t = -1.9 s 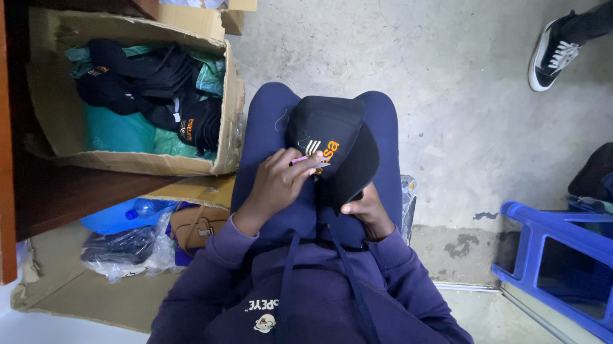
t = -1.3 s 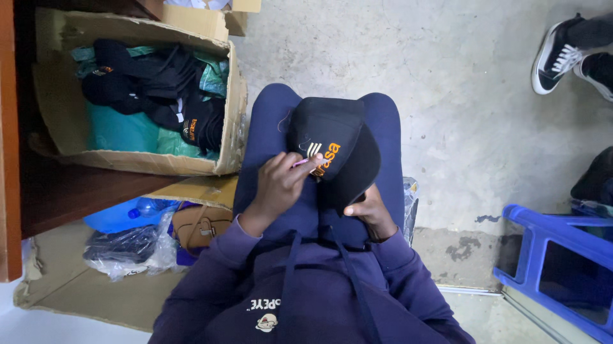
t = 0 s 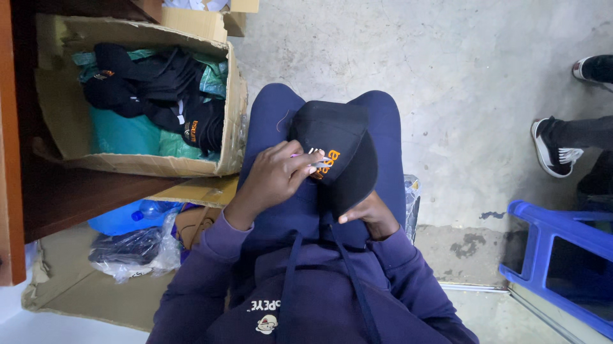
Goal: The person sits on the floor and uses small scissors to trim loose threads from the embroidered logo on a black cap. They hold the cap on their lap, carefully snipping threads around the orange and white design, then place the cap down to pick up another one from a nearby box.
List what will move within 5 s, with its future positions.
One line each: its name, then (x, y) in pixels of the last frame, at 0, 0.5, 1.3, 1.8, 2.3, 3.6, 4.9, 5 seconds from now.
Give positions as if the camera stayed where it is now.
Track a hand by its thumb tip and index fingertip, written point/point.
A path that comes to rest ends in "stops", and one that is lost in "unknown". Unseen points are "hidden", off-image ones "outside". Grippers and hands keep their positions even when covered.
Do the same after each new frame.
black cap with orange and white logo: (333, 154) (333, 154) (357, 157) (351, 160) stops
pink thread snips: (315, 163) (316, 162) hidden hidden (323, 186) (318, 167) stops
left hand: (315, 174)/(319, 167) (317, 174)/(322, 167) (325, 175)/(336, 150) (288, 157)/(289, 133) (318, 191)/(330, 170) (321, 179)/(327, 162) (316, 178)/(323, 163) (315, 178)/(321, 164)
right hand: (340, 227)/(335, 180) (340, 227)/(336, 186) (361, 219)/(366, 188) (365, 228)/(356, 199) (387, 225)/(368, 197) (382, 209)/(363, 186) stops

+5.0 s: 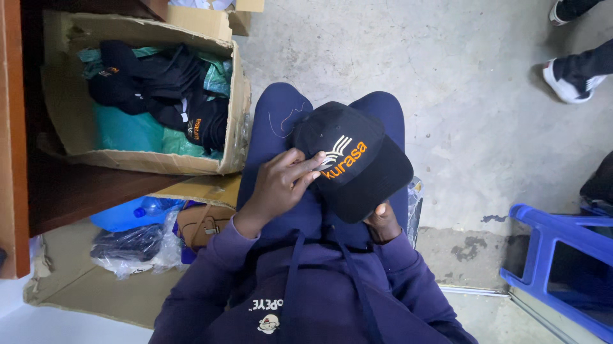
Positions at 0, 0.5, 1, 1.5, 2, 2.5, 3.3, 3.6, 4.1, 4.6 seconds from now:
black cap with orange and white logo: (351, 161) (350, 160) (351, 161) (350, 160) (380, 153) (361, 145) (361, 149) (369, 145) stops
pink thread snips: (319, 165) (317, 162) (312, 164) (314, 164) (158, 149) outside hidden hidden hidden hidden
purple lighter: hidden hidden hidden hidden (5, 106) (153, 142) (318, 182) (322, 177) (319, 172) (324, 168)
left hand: (319, 177)/(325, 164) (319, 175)/(327, 164) (317, 174)/(326, 162) (317, 173)/(323, 163) (171, 152)/(179, 149) (22, 126)/outside (323, 188)/(317, 176) (320, 186)/(322, 173) (324, 158)/(327, 185) (324, 161)/(331, 175)
right hand: (383, 210)/(365, 187) (379, 211)/(361, 189) (383, 211)/(365, 188) (362, 206)/(352, 200) (404, 203)/(393, 172) (384, 196)/(378, 166) (377, 209)/(374, 174) (388, 199)/(385, 169) (363, 208)/(366, 174) (355, 217)/(357, 191)

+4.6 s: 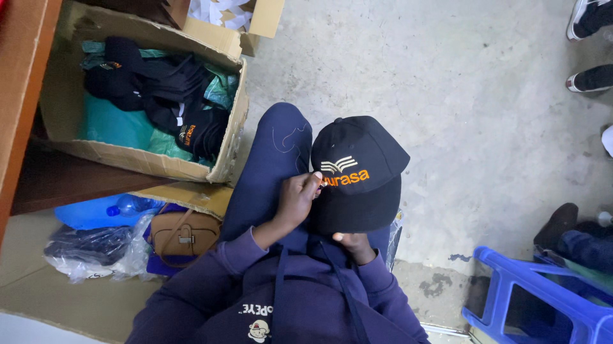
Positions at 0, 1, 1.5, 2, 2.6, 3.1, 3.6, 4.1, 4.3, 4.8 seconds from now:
black cap with orange and white logo: (357, 174) (358, 179) (353, 181) (358, 180) (358, 178) (355, 176) (332, 187) (341, 186) (351, 167) (176, 172)
purple lighter: (319, 186) hidden hidden (313, 178) hidden hidden (294, 136) (253, 121) (323, 225) (245, 201)
left hand: (320, 180)/(324, 195) (325, 185)/(326, 202) (321, 178)/(321, 197) (313, 165)/(314, 184) (318, 172)/(317, 190) (312, 166)/(311, 184) (290, 138)/(312, 154) (276, 131)/(265, 131) (341, 226)/(341, 211) (228, 216)/(221, 198)
right hand: (339, 238)/(343, 214) (312, 241)/(310, 214) (301, 241)/(306, 214) (313, 248)/(312, 219) (320, 244)/(323, 230) (341, 238)/(348, 208) (345, 234)/(336, 203) (366, 230)/(356, 213) (362, 219)/(352, 195) (316, 220)/(304, 192)

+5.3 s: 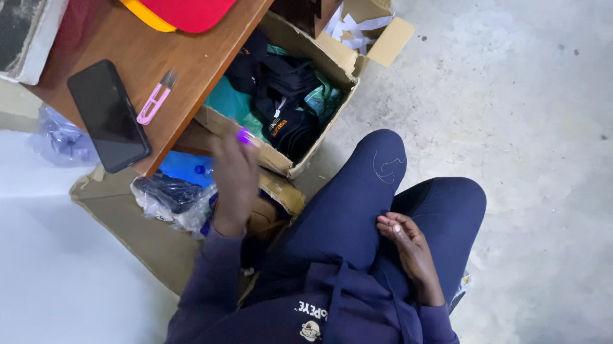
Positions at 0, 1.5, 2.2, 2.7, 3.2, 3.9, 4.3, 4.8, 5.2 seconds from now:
pink thread snips: (156, 99) (376, 194) (385, 198) (395, 234) (414, 259) (441, 244) (430, 238) (417, 253) (375, 186)
purple lighter: (246, 138) (171, 55) stops
black cap with orange and white logo: (287, 128) (285, 123) (299, 137) (391, 127) (439, 211) (413, 195) (409, 182) (408, 182) (379, 183)
stack of black logo caps: hidden hidden hidden (432, 120) (469, 202) (472, 234) stops
left hand: (246, 149)/(234, 131) (292, 117)/(296, 105) (294, 128)/(295, 125) (391, 161)/(402, 154) (441, 277)/(463, 260) (425, 234)/(465, 234) (423, 251)/(427, 238) (439, 271)/(430, 266) (398, 196)/(401, 192)
right hand: (397, 231)/(389, 220) (386, 191)/(367, 185) (392, 196)/(374, 194) (396, 235)/(366, 234) (432, 261)/(398, 253) (462, 244)/(440, 230) (439, 239)/(431, 211) (445, 246)/(441, 220) (426, 223)/(414, 211)

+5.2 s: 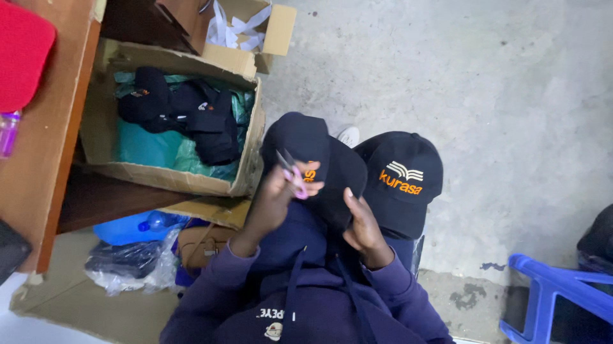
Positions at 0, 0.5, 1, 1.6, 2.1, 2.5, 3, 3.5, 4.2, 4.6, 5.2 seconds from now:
pink thread snips: (293, 176) (283, 173) (281, 179) (286, 178) (281, 176) (283, 177) (280, 183) (282, 186) (283, 185) stops
left hand: (299, 181)/(306, 174) (281, 185)/(285, 163) (286, 193)/(292, 179) (287, 190)/(297, 182) (284, 189)/(291, 177) (286, 189)/(292, 176) (285, 194)/(287, 174) (292, 195)/(291, 178) stops
right hand: (346, 192)/(334, 185) (359, 187)/(331, 178) (362, 186)/(329, 178) (362, 186)/(328, 179) (355, 194)/(331, 182) (360, 193)/(330, 184) (355, 192)/(331, 177) (366, 187)/(333, 174) (367, 185)/(326, 193) (366, 188)/(333, 173) (365, 191)/(334, 175)

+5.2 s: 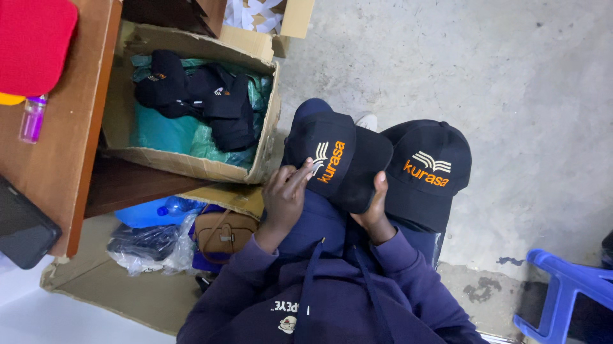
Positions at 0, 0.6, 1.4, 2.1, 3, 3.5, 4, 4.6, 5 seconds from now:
left hand: (311, 180)/(313, 167) (320, 188)/(320, 175) (312, 185)/(321, 176) (310, 184)/(320, 176) (319, 185)/(322, 175) (319, 186)/(322, 176) (313, 185)/(324, 176) (313, 191)/(315, 180) (317, 190)/(318, 180)
right hand: (387, 181)/(354, 164) (372, 181)/(335, 168) (364, 181)/(333, 176) (367, 181)/(332, 173) (376, 177)/(334, 170) (372, 175)/(334, 171) (373, 178)/(338, 164) (384, 170)/(344, 163) (388, 164)/(344, 155)

